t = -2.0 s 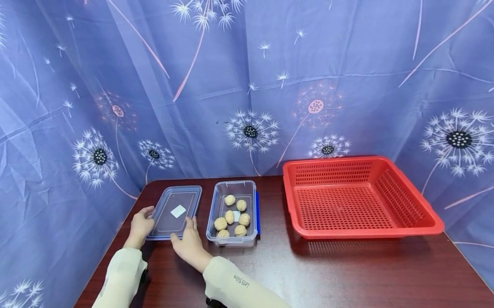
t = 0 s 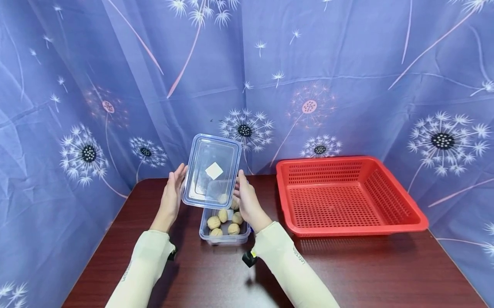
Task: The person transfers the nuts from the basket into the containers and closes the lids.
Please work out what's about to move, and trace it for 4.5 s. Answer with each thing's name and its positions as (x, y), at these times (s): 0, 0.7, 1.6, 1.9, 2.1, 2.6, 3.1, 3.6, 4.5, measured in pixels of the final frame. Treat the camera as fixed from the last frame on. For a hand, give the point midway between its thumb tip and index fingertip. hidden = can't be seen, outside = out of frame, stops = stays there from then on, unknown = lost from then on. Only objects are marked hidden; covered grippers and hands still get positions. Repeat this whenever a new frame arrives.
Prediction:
clear plastic lid with blue rim: (212, 171) (216, 167) (218, 190) (220, 199) (223, 202) (225, 206) stops
left hand: (180, 168) (185, 166) (199, 183) (203, 193) (206, 197) (208, 200) (207, 202) stops
right hand: (239, 175) (247, 166) (239, 175) (239, 188) (242, 189) (243, 194) (246, 196) (249, 204) (248, 205)

